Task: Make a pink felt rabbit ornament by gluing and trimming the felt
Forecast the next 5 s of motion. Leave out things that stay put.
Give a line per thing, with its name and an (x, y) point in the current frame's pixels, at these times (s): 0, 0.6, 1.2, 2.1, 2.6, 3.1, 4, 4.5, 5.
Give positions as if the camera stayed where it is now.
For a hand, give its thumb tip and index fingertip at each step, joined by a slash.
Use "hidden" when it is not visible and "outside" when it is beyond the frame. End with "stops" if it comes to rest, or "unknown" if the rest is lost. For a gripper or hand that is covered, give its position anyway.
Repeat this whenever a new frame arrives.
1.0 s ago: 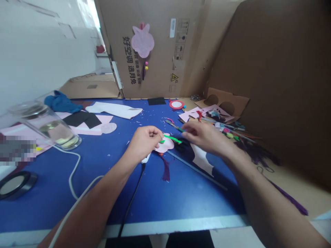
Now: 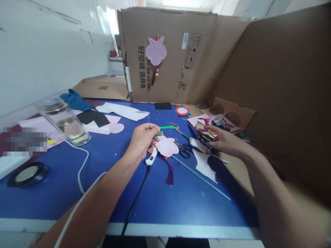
green pipe cleaner: (164, 128) (154, 121) (160, 126) (163, 129) (166, 129) (155, 128) (165, 136) (174, 147) (173, 140)
large black scissors: (204, 139) (190, 140) (181, 147) (178, 148) (180, 147) (221, 134) (209, 143) (217, 142) (217, 142)
green pipe cleaner offcut: hidden hidden hidden hidden (173, 126) (223, 116) (221, 125) (220, 131) (220, 131)
left hand: (160, 129)/(159, 130) (151, 123)/(151, 124) (159, 127)/(158, 128) (160, 130)/(159, 131) (164, 129)/(163, 130) (153, 125)/(153, 125) (166, 131)/(165, 133) (176, 141)/(176, 144) (173, 136)/(171, 139)
right hand: (206, 142)/(202, 128) (186, 151)/(185, 136) (172, 155)/(175, 148) (168, 154)/(172, 149) (169, 151)/(173, 150) (207, 131)/(214, 130) (208, 137)/(210, 134) (175, 143)/(178, 148) (176, 141)/(178, 147)

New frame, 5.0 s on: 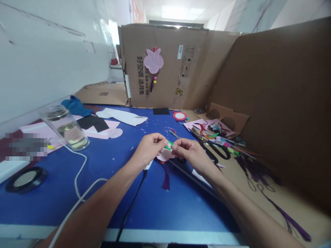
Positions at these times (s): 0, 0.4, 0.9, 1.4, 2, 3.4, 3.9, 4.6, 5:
left hand: (169, 141)/(168, 144) (169, 143)/(166, 145) (167, 142)/(165, 144) (167, 141)/(165, 144) (170, 142)/(167, 142) (171, 143)/(168, 142) (170, 143)/(167, 143) (169, 146)/(167, 144) (171, 150)/(171, 151)

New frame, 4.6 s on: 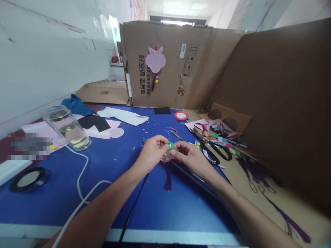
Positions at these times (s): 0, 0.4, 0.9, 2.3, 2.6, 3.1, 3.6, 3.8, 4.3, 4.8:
green pipe cleaner: (171, 145) (174, 147) (174, 146) (176, 147) stops
left hand: (171, 147)/(169, 145) (174, 151)/(173, 152) (176, 149)/(173, 153) (178, 150)/(174, 153) (178, 150)/(174, 153) (175, 152)/(175, 150) (176, 154)/(175, 152) stops
right hand: (169, 151)/(173, 153) (172, 148)/(176, 153) (174, 145)/(178, 150) stops

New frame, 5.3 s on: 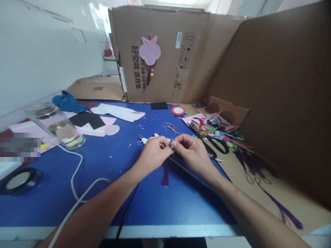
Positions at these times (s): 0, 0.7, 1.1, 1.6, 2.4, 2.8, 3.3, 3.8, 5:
green pipe cleaner: (171, 145) (173, 144) (172, 143) (172, 143) (177, 142) (177, 143) (171, 138) (170, 137) (170, 144)
left hand: (170, 150)/(167, 152) (174, 148)/(171, 150) (171, 148)/(170, 151) (173, 148)/(171, 150) (174, 148)/(170, 151) (171, 149)/(168, 152) (169, 144)/(166, 145) (169, 144)/(166, 144) (171, 143)/(170, 145)

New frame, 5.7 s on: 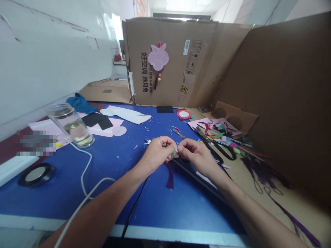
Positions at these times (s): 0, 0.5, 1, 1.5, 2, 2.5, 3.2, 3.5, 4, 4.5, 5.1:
green pipe cleaner: (176, 149) (175, 148) (174, 144) (178, 140) (177, 140) (176, 140) (176, 139) (176, 141) (177, 138) (175, 144) (171, 139)
left hand: (179, 147)/(175, 149) (178, 146)/(175, 148) (174, 142)/(173, 144) (179, 143)/(174, 146) (179, 145)/(174, 149) (176, 145)/(173, 148) (175, 145)/(172, 148) (174, 146)/(173, 148) (177, 144)/(174, 146) (172, 149)/(171, 151) (168, 144)/(168, 146)
right hand: (176, 147)/(179, 153) (175, 146)/(179, 153) (176, 144)/(178, 151) (179, 142)/(183, 149) (177, 143)/(181, 149) (176, 144)/(179, 150) (179, 142)/(181, 148) (180, 139)/(182, 149) (176, 142)/(181, 147) (171, 147)/(174, 151) (166, 144)/(172, 149)

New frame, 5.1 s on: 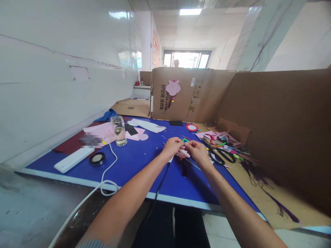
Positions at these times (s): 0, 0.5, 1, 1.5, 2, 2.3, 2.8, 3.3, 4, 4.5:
green pipe cleaner: (185, 141) (186, 138) (181, 137) (180, 135) (181, 136) (180, 137) (181, 137) (182, 139) (181, 140) (181, 143)
left hand: (183, 144)/(183, 146) (184, 140)/(183, 142) (180, 139)/(179, 142) (180, 137)/(177, 141) (182, 138)/(177, 141) (181, 138)/(177, 142) (181, 139)/(178, 142) (180, 138)/(178, 141) (180, 140)/(178, 142) (181, 142)/(180, 143)
right hand: (183, 143)/(186, 148) (183, 140)/(186, 146) (179, 138)/(182, 144) (178, 137)/(182, 142) (180, 137)/(182, 142) (180, 138)/(182, 144) (183, 137)/(183, 142) (185, 140)/(184, 142) stops

